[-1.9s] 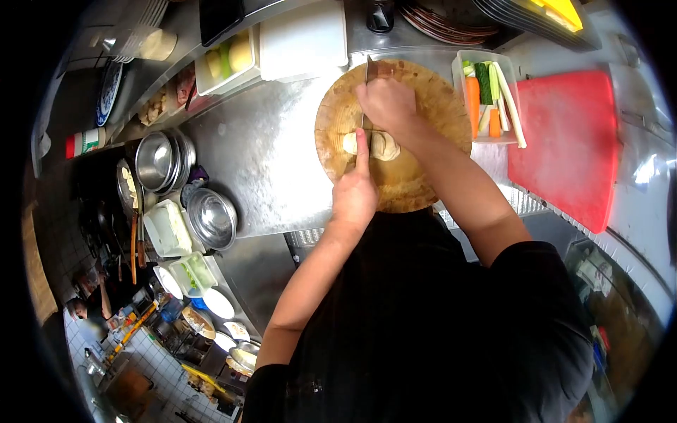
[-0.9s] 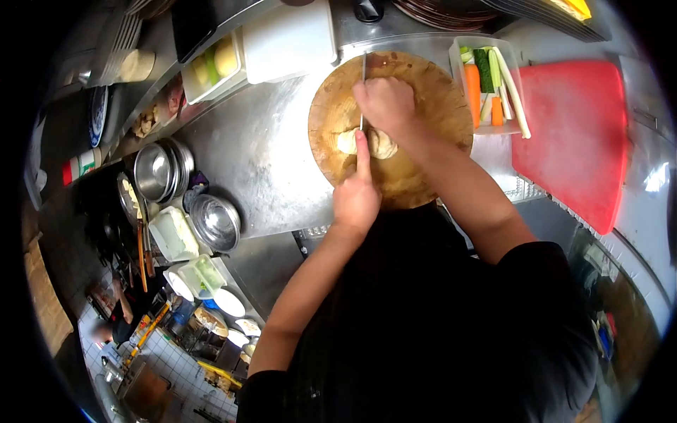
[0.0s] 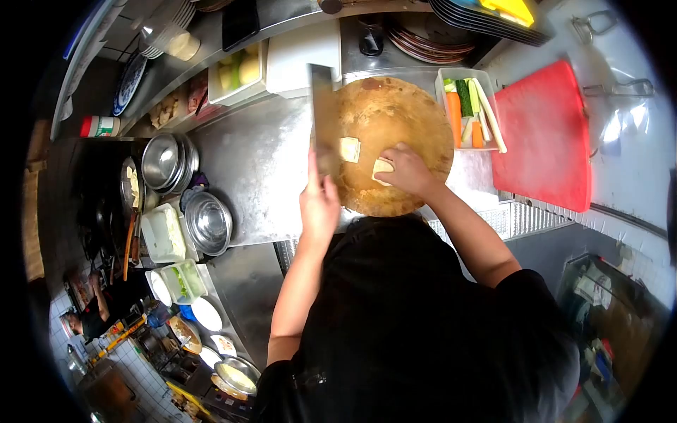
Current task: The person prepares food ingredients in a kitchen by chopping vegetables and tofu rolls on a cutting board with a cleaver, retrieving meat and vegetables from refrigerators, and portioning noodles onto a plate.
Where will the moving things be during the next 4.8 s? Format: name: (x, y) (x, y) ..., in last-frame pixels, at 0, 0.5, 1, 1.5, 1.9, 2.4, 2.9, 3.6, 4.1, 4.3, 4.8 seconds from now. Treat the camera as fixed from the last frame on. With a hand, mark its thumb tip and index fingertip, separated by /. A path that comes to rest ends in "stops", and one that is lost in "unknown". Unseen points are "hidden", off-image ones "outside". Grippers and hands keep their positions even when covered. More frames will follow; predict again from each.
cleaver with wooden handle: (324, 129) (271, 148) stops
piece of tofu skin roll: (350, 149) (350, 149) (347, 157) (285, 164) (174, 192) (131, 189) hidden hidden hidden hidden hidden
piece of tofu skin roll: (382, 170) (386, 183) (392, 168) (297, 170) (183, 194) (132, 195) hidden hidden hidden hidden hidden
left hand: (330, 181)/(309, 150) (283, 179)/(270, 162) (344, 168)/(341, 146) (292, 185)/(282, 153) (182, 193)/(178, 191) (117, 195)/(117, 211) (165, 169)/(148, 174) (295, 210)/(278, 194) (170, 87)/(154, 90) (143, 61)/(145, 66) (125, 59)/(125, 62)
right hand: (379, 176)/(384, 157) (383, 193)/(386, 171) (388, 171)/(394, 156) (295, 153)/(286, 150) (232, 192)/(235, 169) (374, 193)/(387, 169) (407, 190)/(422, 166) (426, 195)/(432, 170) (412, 172)/(420, 148) stops

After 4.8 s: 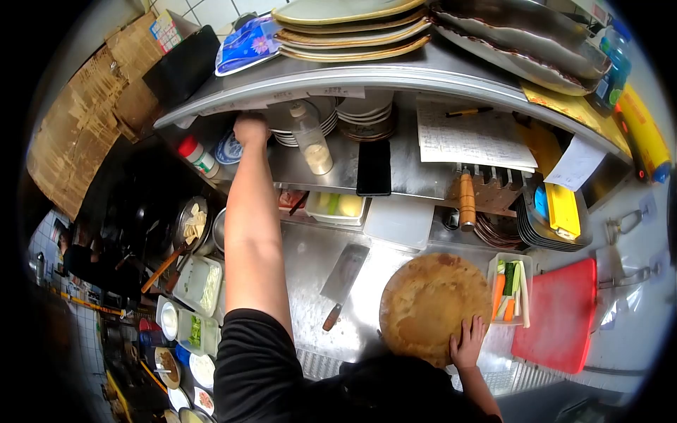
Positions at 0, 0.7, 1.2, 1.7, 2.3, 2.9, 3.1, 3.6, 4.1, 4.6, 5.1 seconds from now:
small stainless steel fridge door: hidden hidden hidden (301, 355) (282, 343) (256, 355) (256, 356) (256, 347) (263, 340) (235, 349) hidden
white rectangular tub of noodles: hidden hidden hidden hidden hidden (313, 298) (319, 296) (323, 335) (333, 390) (306, 367) (308, 359)
left hand: (256, 121)/(254, 122) (320, 348)/(325, 346) (339, 340)/(334, 336) (307, 356)/(305, 357) (276, 352)/(294, 349) (261, 365)/(247, 360) (262, 364)/(248, 358) (260, 363)/(247, 358) (265, 360)/(257, 358) (259, 386)/(253, 382) (317, 350)/(286, 352)
right hand: (453, 338)/(465, 323) (453, 335)/(463, 321) (453, 337)/(463, 322) (375, 370)/(370, 355) (352, 405)/(351, 394) (318, 310)/(316, 314) (323, 305)/(319, 305) (341, 360)/(342, 359) (366, 399)/(366, 392) (341, 394)/(340, 391) (337, 387)/(336, 382)

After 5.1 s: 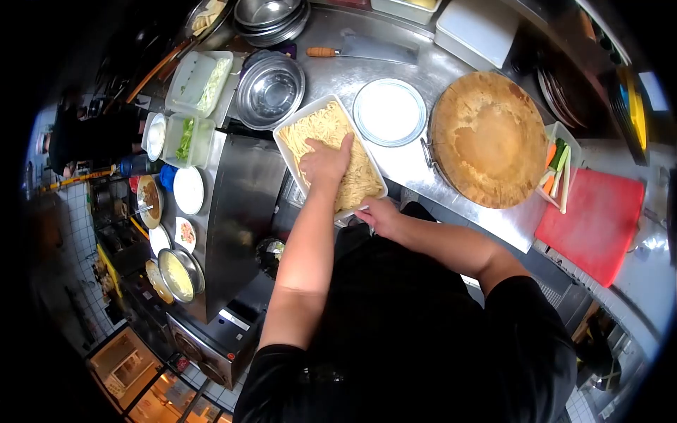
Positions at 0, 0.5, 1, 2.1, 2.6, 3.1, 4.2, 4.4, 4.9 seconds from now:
large handful of noodles: hidden (326, 145) (331, 152) (364, 107) (402, 108) (392, 109) stops
small pinch of noodles: hidden hidden hidden hidden hidden hidden (332, 130) (364, 106) (399, 104)
left hand: (351, 141)/(305, 143) (336, 155)/(320, 143) (351, 151)/(325, 141) (371, 101)/(369, 85) (419, 111)/(399, 87) (356, 91)/(352, 94) (321, 125)/(321, 133) (344, 100)/(345, 105) (366, 96)/(370, 99)

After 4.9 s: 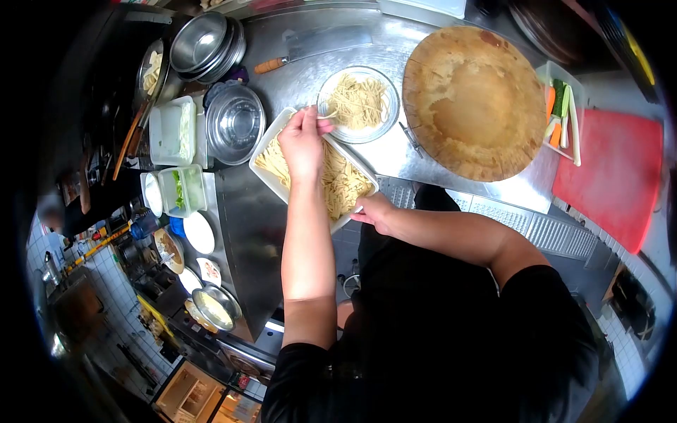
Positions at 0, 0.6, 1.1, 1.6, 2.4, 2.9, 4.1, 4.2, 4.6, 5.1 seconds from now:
white plate with blue rim: (358, 104) (358, 104) (358, 104) (358, 104) (358, 104) (358, 104) (282, 210) (251, 234) (181, 280) (191, 327)
small stainless steel fridge door: hidden hidden (280, 166) (277, 165) (252, 184) (258, 172) (284, 149) stops
white rectangular tub of noodles: (315, 171) (322, 179) (371, 220) (392, 223) (300, 138) hidden hidden hidden hidden hidden
large handful of noodles: (358, 102) (358, 102) (358, 102) (358, 102) (358, 102) (358, 102) (281, 208) (250, 233) (180, 280) (191, 327)
left hand: (311, 109)/(319, 108) (256, 207)/(253, 202) (257, 174)/(279, 164) (265, 178)/(287, 172) (253, 208)/(244, 210) (264, 201)/(256, 206) (288, 238)/(279, 226) (262, 257)/(255, 249) (198, 291)/(193, 288) (209, 335)/(207, 334)
right hand: (354, 203)/(353, 199) (372, 207)/(371, 199) (412, 219)/(412, 215) (432, 226)/(429, 223) (313, 154)/(312, 152) (335, 178)/(334, 182) (424, 186)/(417, 174) (403, 181)/(400, 168) (318, 208)/(320, 193) (329, 211)/(331, 199)

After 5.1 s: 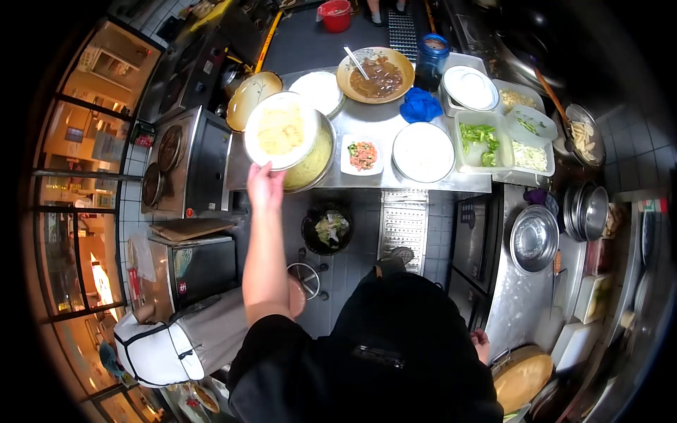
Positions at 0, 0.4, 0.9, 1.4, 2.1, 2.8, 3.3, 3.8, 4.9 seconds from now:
white plate with blue rim: (281, 130) (226, 167) (248, 164) (246, 173) stops
large handful of noodles: (281, 129) (225, 166) (247, 165) (246, 173) stops
plastic tub of carrots, cucumbers and leeks: (504, 420) (504, 420) (504, 420) (504, 420) (504, 420) (504, 420) outside outside outside
left hand: (269, 162)/(265, 153) (227, 190)/(222, 183) (233, 185)/(245, 184) (367, 263)/(366, 261) (414, 297)/(419, 284) outside (490, 422)/(494, 418) outside/(463, 415) outside
right hand: (472, 334)/(476, 329) (492, 328)/(495, 321) (480, 338)/(487, 329) (430, 353)/(433, 349) (377, 386)/(373, 383) (341, 414)/(340, 410) outside outside outside

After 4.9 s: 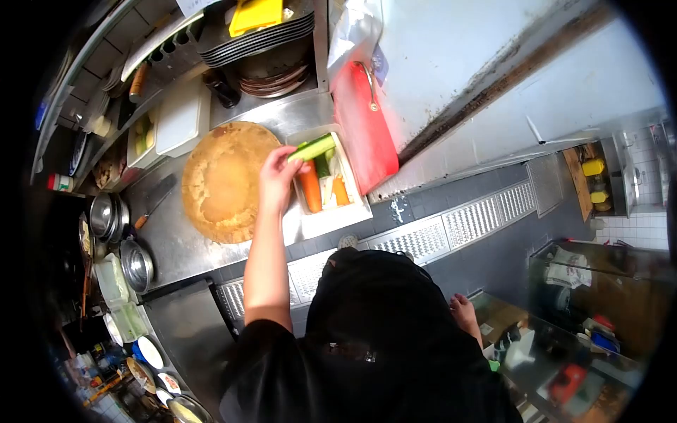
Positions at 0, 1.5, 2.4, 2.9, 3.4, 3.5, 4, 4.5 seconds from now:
plastic tub of carrots, cucumbers and leeks: (323, 174) (323, 174) (323, 171) (320, 230) (389, 274) (398, 266) (451, 231) (485, 219)
pale green cucumber piece: (312, 149) (281, 182) (262, 189) (262, 189) (262, 189) (262, 189) hidden hidden
large grey refrigerator door: (562, 143) (562, 143) (562, 143) (562, 143) (562, 143) (562, 143) (547, 125) (562, 196)
left hand: (300, 160)/(296, 150) (274, 202)/(267, 200) (321, 202)/(328, 204) (318, 264)/(322, 256) (383, 305)/(383, 298) (393, 292)/(391, 286) (446, 236)/(440, 234) (484, 220)/(480, 223)
right hand: (452, 297)/(452, 294) (447, 289)/(449, 284) (446, 283)/(449, 277) (490, 276)/(492, 270) (524, 223)/(525, 216) (524, 201)/(526, 194) (512, 172)/(514, 164) (556, 219)/(544, 222)

